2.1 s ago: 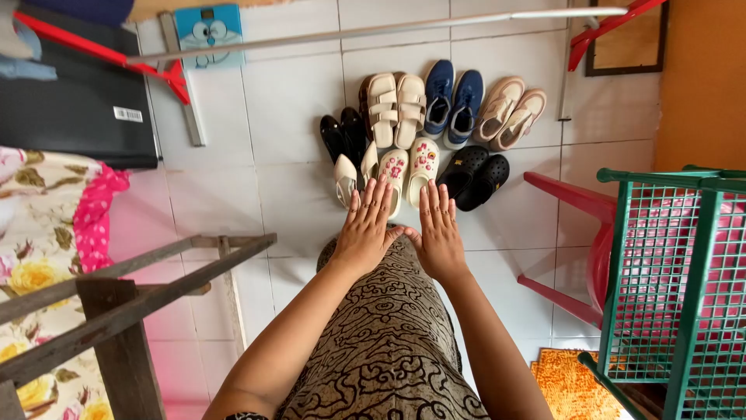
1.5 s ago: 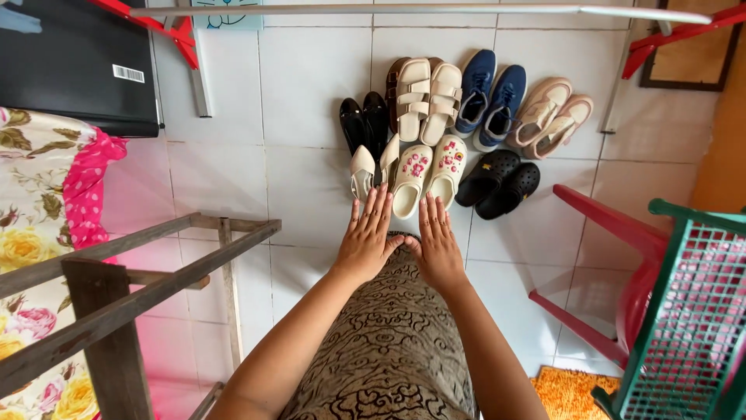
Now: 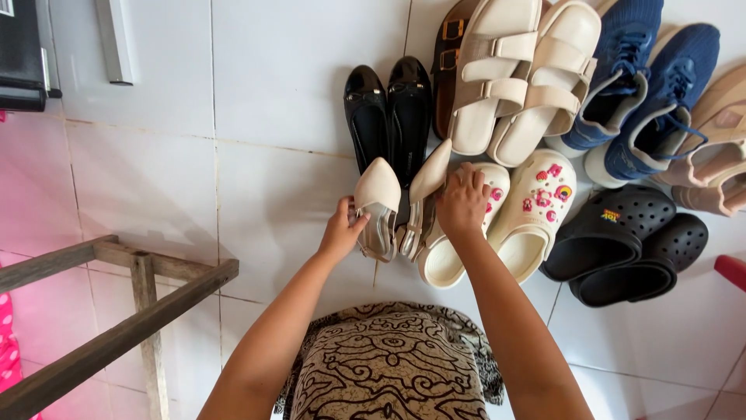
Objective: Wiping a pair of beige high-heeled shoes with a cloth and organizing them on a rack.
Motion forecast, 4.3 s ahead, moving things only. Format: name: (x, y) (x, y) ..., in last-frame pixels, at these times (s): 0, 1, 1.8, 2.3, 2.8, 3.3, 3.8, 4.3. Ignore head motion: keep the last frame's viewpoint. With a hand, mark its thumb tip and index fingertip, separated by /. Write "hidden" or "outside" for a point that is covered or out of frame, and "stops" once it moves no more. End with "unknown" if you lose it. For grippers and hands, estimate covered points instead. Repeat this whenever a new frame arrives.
beige pointed slingback shoe: (424, 196) (459, 227) hidden hidden hidden hidden hidden hidden
left hand: (373, 215)/(357, 199) (357, 218)/(346, 202) outside/(272, 314) unknown
right hand: (442, 200)/(451, 176) (469, 197)/(495, 199) unknown

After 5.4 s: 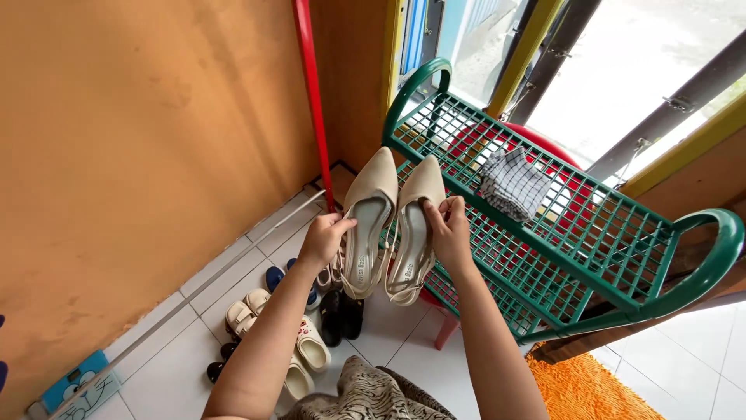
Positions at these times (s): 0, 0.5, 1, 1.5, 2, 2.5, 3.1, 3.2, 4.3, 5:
beige pointed slingback shoe: (368, 222) (397, 172) (426, 131) (444, 121) (450, 132) (451, 126) (449, 113) (450, 112) (445, 110) (446, 105)
beige pointed slingback shoe: (416, 229) (442, 189) (464, 156) (478, 156) (482, 153) (484, 159) (484, 156) (484, 157) (477, 166) (477, 163)
left hand: (354, 222)/(349, 236) (385, 168)/(381, 183) (413, 128)/(415, 135) (434, 112)/(435, 124) (440, 116)/(437, 131) (456, 107)/(440, 111) (442, 104)/(433, 97) (439, 103)/(431, 102) (406, 168)/(412, 132) (424, 148)/(422, 125)
right hand: (429, 201)/(440, 212) (463, 159)/(469, 172) (488, 123)/(493, 140) (501, 121)/(508, 139) (505, 109)/(521, 129) (507, 118)/(518, 135) (507, 116)/(520, 113) (508, 118)/(518, 116) (502, 130)/(507, 135) (507, 124)/(507, 131)

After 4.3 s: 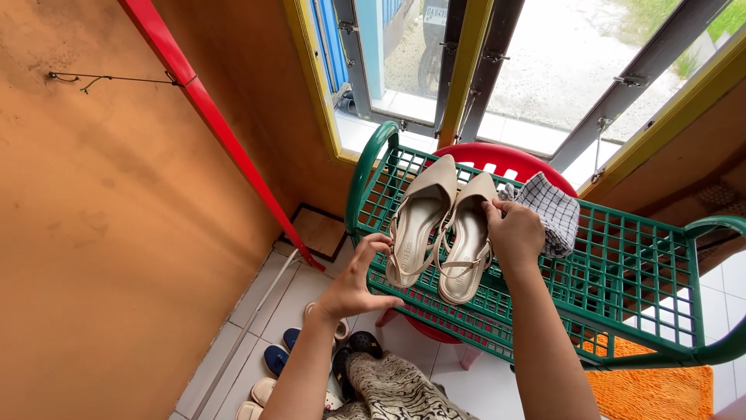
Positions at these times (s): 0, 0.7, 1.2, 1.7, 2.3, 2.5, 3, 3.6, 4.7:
beige pointed slingback shoe: (421, 219) (420, 215) (419, 211) (423, 209) (420, 210) (417, 216) (411, 204) (395, 223) (289, 286)
beige pointed slingback shoe: (467, 237) (467, 232) (473, 221) (460, 217) stops
checkered cloth: (548, 212) (548, 212) (548, 212) (548, 212) (543, 193) (542, 192) (556, 172) (520, 276) (265, 323)
left hand: (400, 304)/(392, 257) (411, 271)/(401, 250) (416, 263)/(383, 221) (419, 270)/(381, 233) (408, 264)/(388, 237) (406, 255)/(388, 233) (407, 253)/(389, 229) (405, 323)/(369, 256) (306, 399)/(278, 308)
right hand: (486, 204)/(492, 204) (489, 195)/(490, 198) (495, 183)/(496, 188) (526, 184)/(524, 191) (522, 232)/(539, 196) (536, 217)/(550, 201) (562, 195)/(558, 177) (521, 232)/(529, 230) (325, 294)/(334, 249)

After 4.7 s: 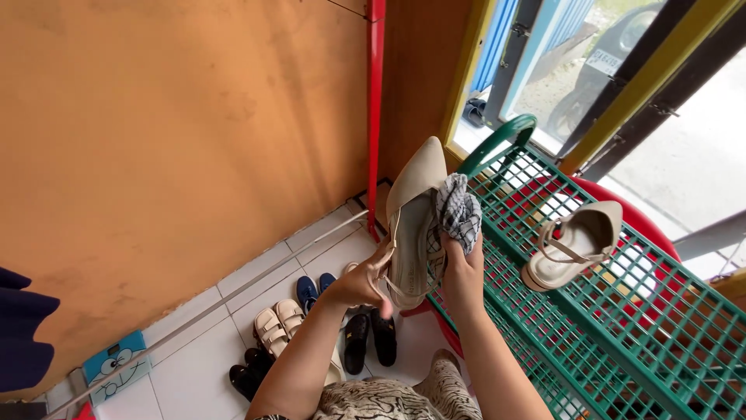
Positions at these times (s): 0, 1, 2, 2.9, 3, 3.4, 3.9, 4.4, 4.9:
beige pointed slingback shoe: (415, 222) (384, 232) (395, 238) (376, 250) (379, 254) (379, 250) (396, 258) (398, 252) (391, 262)
checkered cloth: (456, 217) (353, 197) (364, 207) (364, 206) (351, 217) (382, 192) (371, 212) (382, 226) (399, 210)
left hand: (386, 318)/(393, 235) (360, 236)/(376, 248) (372, 244)/(388, 237) (361, 253)/(376, 235) (359, 254)/(373, 237) (358, 263)/(372, 245) (373, 268)/(385, 247) (377, 258)/(388, 239) (374, 266)/(391, 250)
right hand: (448, 242)/(473, 210) (352, 235)/(348, 209) (362, 231)/(358, 224) (385, 236)/(363, 212) (374, 246)/(352, 226) (407, 220)/(391, 195) (367, 241)/(369, 217) (380, 251)/(359, 232) (412, 227)/(387, 213)

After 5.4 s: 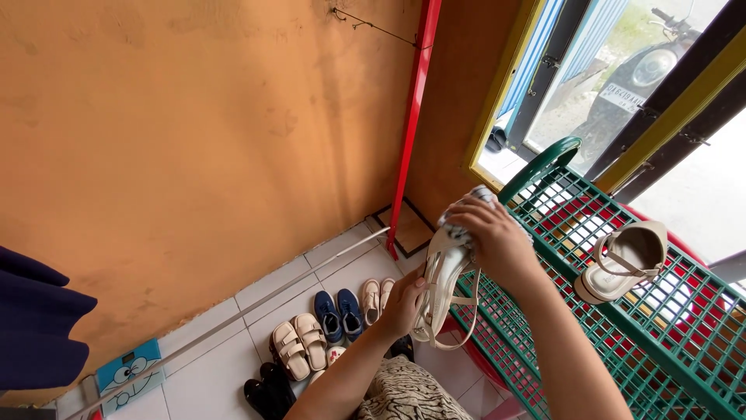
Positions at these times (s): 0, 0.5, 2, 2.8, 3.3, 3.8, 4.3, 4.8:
beige pointed slingback shoe: (446, 266) (454, 259) (436, 237) (436, 237) (421, 228) (442, 240) (426, 235) (434, 232)
checkered cloth: (469, 213) (463, 240) (472, 236) (475, 181) (451, 222) (487, 180) (456, 232) (471, 219)
left hand: (428, 280)/(442, 259) (422, 277)/(438, 275) (402, 272)/(414, 246) (408, 273)/(428, 251) (387, 246)/(408, 232) (411, 270)/(430, 253) (390, 253)/(410, 243) (407, 254)/(428, 243)
right hand: (469, 233)/(446, 222) (453, 261)/(427, 256) (479, 234)/(476, 216) (490, 194)/(478, 172) (462, 231)/(454, 212) (500, 191)/(488, 168) (463, 240)/(459, 221) (479, 224)/(474, 205)

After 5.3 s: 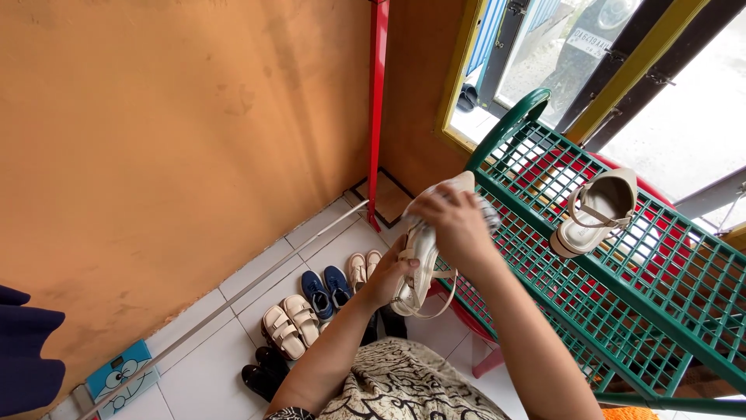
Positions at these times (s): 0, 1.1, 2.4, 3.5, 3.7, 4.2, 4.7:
beige pointed slingback shoe: (424, 243) (408, 231) (401, 229) (407, 225) (401, 223) (404, 214) (394, 213)
checkered cloth: (457, 208) (430, 225) (417, 218) (429, 227) (422, 222) (420, 232) (406, 262)
left hand: (418, 267)/(423, 241) (386, 257)/(394, 231) (378, 249)/(396, 234) (387, 248)/(392, 218) (387, 250)/(388, 215) (383, 244)/(387, 217) (359, 241)/(373, 219)
right hand: (441, 221)/(413, 212) (443, 234)/(434, 212) (409, 237)/(392, 215) (408, 234)/(409, 206) (404, 238)/(392, 209) (403, 246)/(392, 215) (397, 283)/(372, 249)

